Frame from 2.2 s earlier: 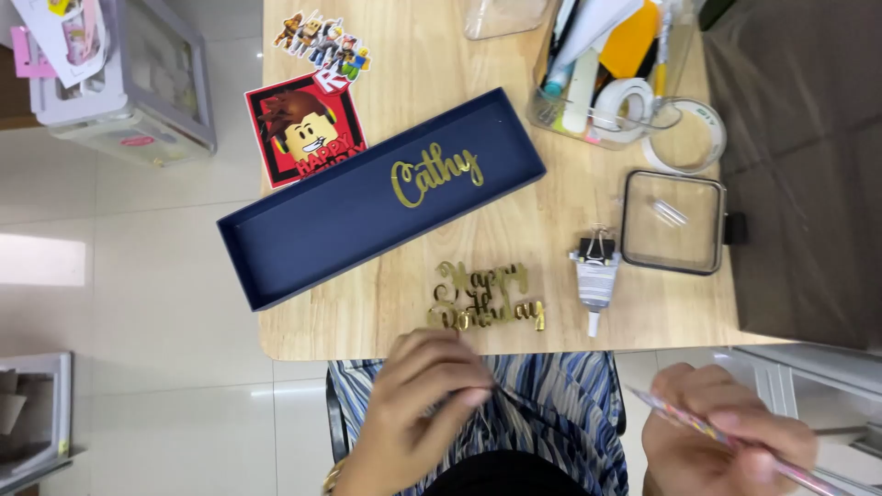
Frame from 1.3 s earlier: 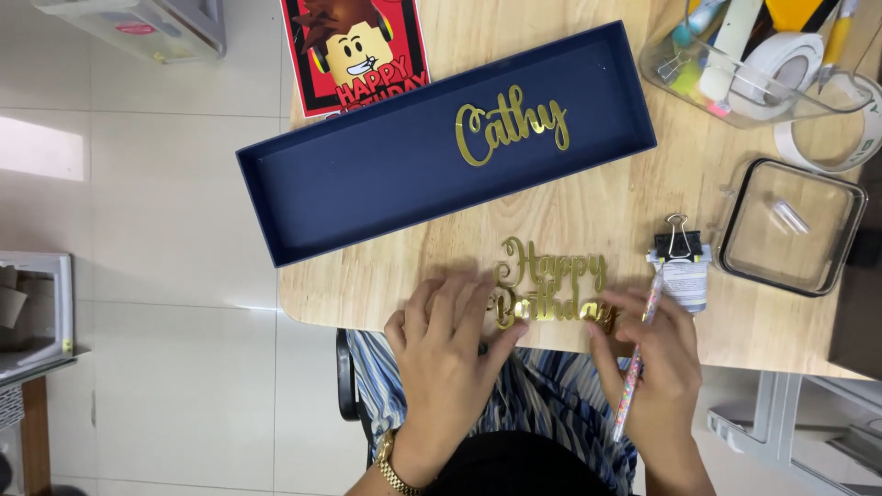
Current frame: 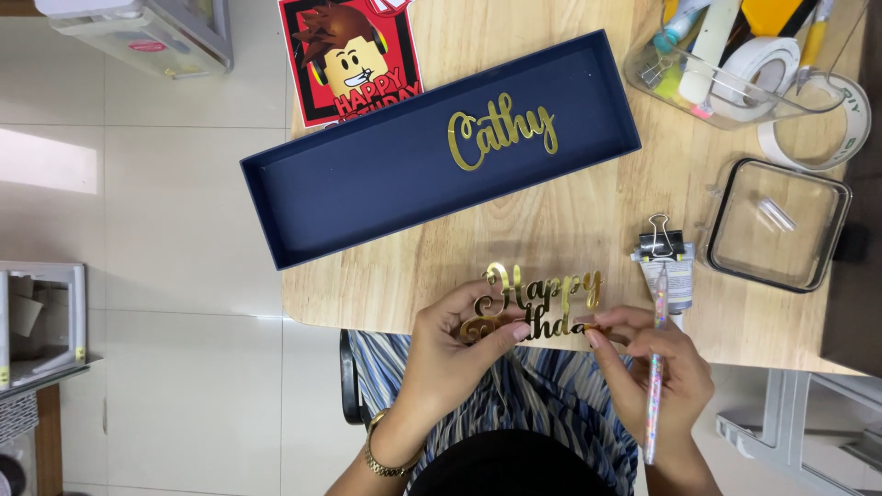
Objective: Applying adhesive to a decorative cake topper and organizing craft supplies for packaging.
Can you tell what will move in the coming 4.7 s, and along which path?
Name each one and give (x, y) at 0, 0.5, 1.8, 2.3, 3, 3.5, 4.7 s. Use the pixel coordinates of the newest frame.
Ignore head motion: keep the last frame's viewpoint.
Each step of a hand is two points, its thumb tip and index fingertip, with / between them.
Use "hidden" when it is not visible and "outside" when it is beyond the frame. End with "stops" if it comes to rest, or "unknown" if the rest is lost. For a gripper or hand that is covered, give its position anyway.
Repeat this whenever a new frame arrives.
gold Happy Birthday cake topper: (535, 306) (595, 405) (605, 450) (606, 454) (614, 462) (606, 461) (604, 466)
craft knife with colorful handle: (656, 369) outside outside outside outside outside outside
left hand: (522, 331)/(508, 291) (582, 446)/(578, 443) outside/(590, 491) outside/(586, 492) outside outside outside
right hand: (592, 343)/(625, 350) outside outside outside outside outside outside

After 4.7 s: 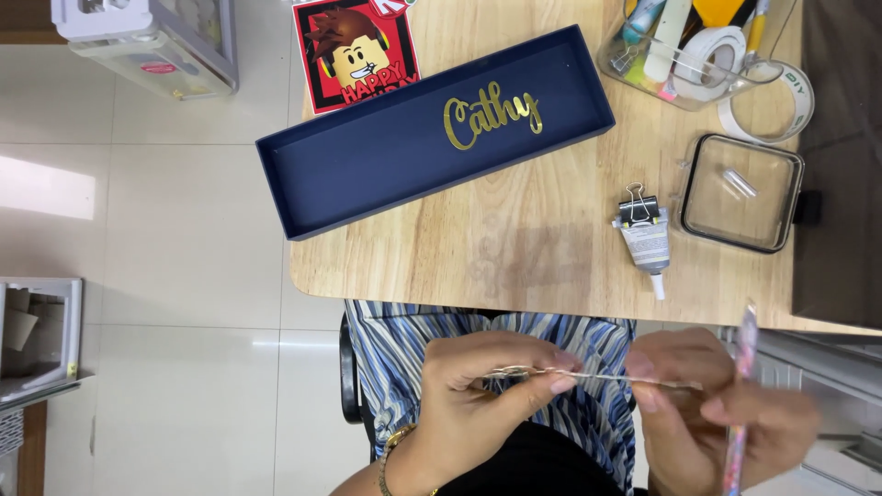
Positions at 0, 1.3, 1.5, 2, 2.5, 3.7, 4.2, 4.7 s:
gold Happy Birthday cake topper: (586, 375) (592, 358) (568, 340) (566, 360) (575, 361) stops
craft knife with colorful handle: (740, 406) (684, 477) (691, 475) (638, 448) (639, 449) (641, 449) (644, 448) (654, 449)
left hand: (573, 380)/(569, 369) (553, 485)/(550, 345) (562, 382)/(578, 370) (562, 396)/(575, 377) (571, 400)/(581, 383) stops
right hand: (636, 384)/(714, 399) (641, 459)/(647, 423) (604, 416)/(640, 457) (621, 455)/(636, 435) (625, 448)/(644, 432) (645, 461)/(651, 435) (636, 456)/(651, 436) (653, 469)/(664, 442)

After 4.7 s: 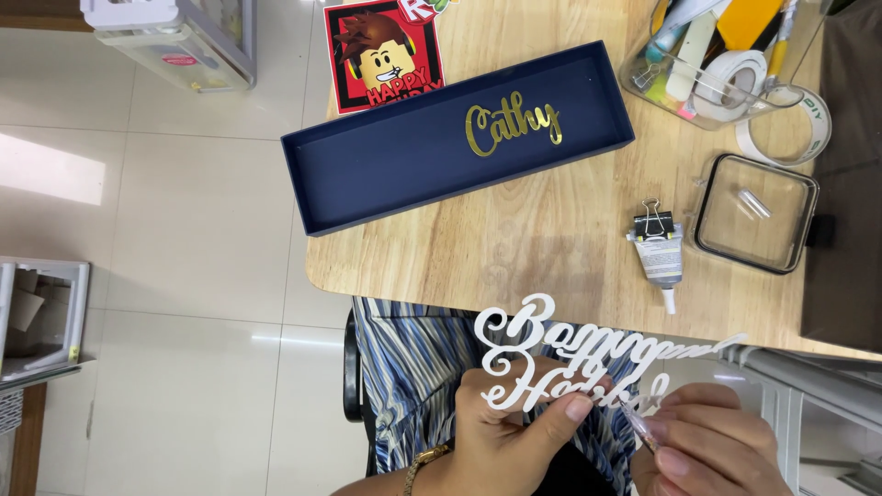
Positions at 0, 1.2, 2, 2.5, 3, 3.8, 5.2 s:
gold Happy Birthday cake topper: (587, 358) (600, 379) (569, 356) (568, 346) (569, 356) (571, 357) (591, 317)
craft knife with colorful handle: (657, 452) (633, 440) (621, 429) (620, 429) (625, 432) (643, 444) (619, 425)
left hand: (585, 394)/(597, 382) (590, 396)/(594, 374) (575, 380)/(586, 365) (569, 376)/(582, 364) (575, 381)/(585, 365) (574, 378)/(586, 365) (582, 372)/(582, 367)
right hand: (655, 471)/(668, 444) (623, 452)/(634, 435) (606, 440)/(619, 427) (611, 436)/(619, 424) (611, 435)/(618, 422) (621, 428)/(628, 418) (613, 432)/(613, 425)

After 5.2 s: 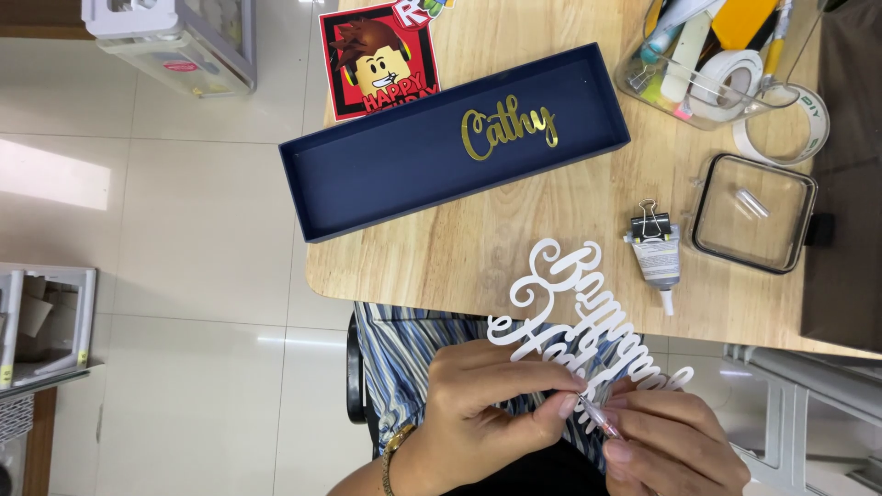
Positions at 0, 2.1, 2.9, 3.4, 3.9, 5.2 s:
gold Happy Birthday cake topper: (586, 335) (572, 407) (543, 398) (536, 407) stops
craft knife with colorful handle: (617, 441) (708, 482) (673, 472) (659, 466) (654, 464) (662, 470)
left hand: (577, 392)/(577, 386) outside/(601, 412) (565, 405)/(604, 383) (564, 411)/(600, 380) (566, 407)/(603, 372) (566, 402)/(592, 367)
right hand: (611, 448)/(610, 441) (624, 425)/(638, 440) (649, 432)/(683, 450) (661, 491)/(662, 442) outside/(650, 438) (651, 466)/(632, 432)

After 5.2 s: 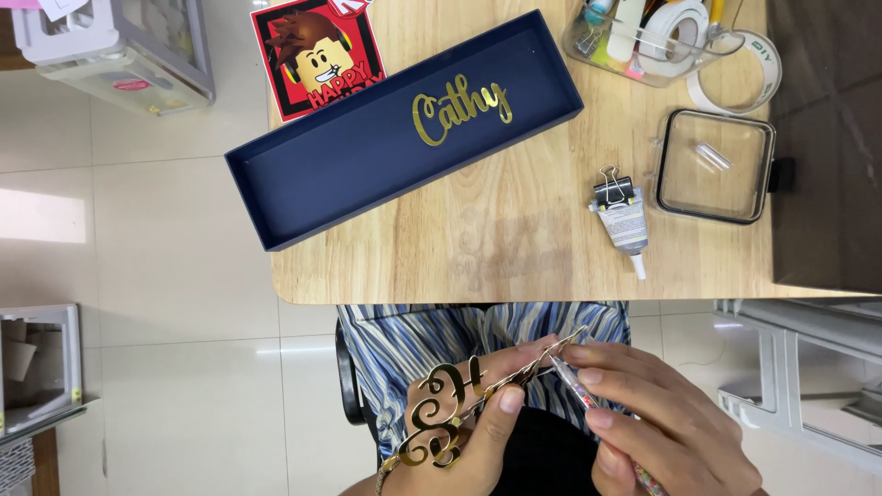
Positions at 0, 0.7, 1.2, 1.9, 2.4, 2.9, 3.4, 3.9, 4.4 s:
gold Happy Birthday cake topper: (482, 397) (479, 378) (489, 383) (534, 313) (519, 333) (544, 352) stops
craft knife with colorful handle: (620, 444) (636, 448) (699, 390) (635, 440) (624, 439) (681, 447) (680, 441) (677, 437) (685, 415)
left hand: (517, 387)/(547, 345) (498, 363)/(536, 342) (506, 368)/(547, 357) (532, 373)/(539, 364) (524, 378)/(535, 367) (543, 386)/(543, 378) (540, 387)/(539, 383) (543, 387)/(543, 378) (542, 387)/(549, 377)
right hand: (609, 440)/(590, 407) (635, 443)/(603, 405) (620, 385)/(661, 389) (559, 414)/(594, 437) (611, 432)/(616, 420) (650, 436)/(629, 405) (655, 435)/(628, 409) (651, 434)/(624, 408) (654, 418)/(627, 393)

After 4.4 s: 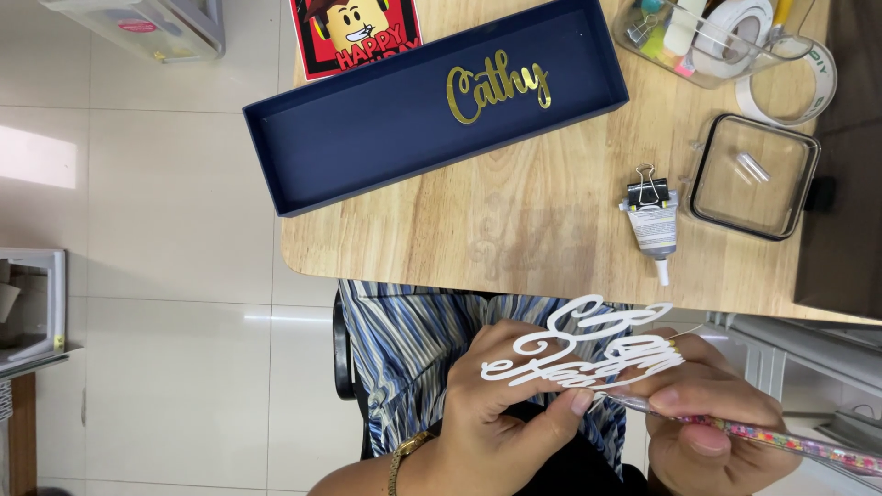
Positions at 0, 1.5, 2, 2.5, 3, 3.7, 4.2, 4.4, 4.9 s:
gold Happy Birthday cake topper: (590, 350) (598, 349) (595, 346) (599, 374) (579, 307) (598, 352) (595, 362) (590, 345) (590, 301)
craft knife with colorful handle: (737, 431) (736, 449) (758, 446) (682, 435) (698, 444) (683, 434) (660, 420) (663, 419) (727, 444)
left hand: (585, 387)/(592, 377) (592, 388)/(594, 383) (591, 386)/(597, 384) (603, 395)/(602, 370) (598, 384)/(611, 372) (602, 379)/(605, 362) (616, 389)/(610, 358) (606, 375)/(598, 360) (589, 364)/(592, 371)
right hand: (706, 431)/(669, 401) (696, 434)/(666, 413) (720, 466)/(729, 444) (603, 384)/(647, 413) (621, 381)/(673, 431) (625, 370)/(650, 410) (630, 359)/(643, 405) (633, 356)/(652, 408) (658, 407)/(702, 437)

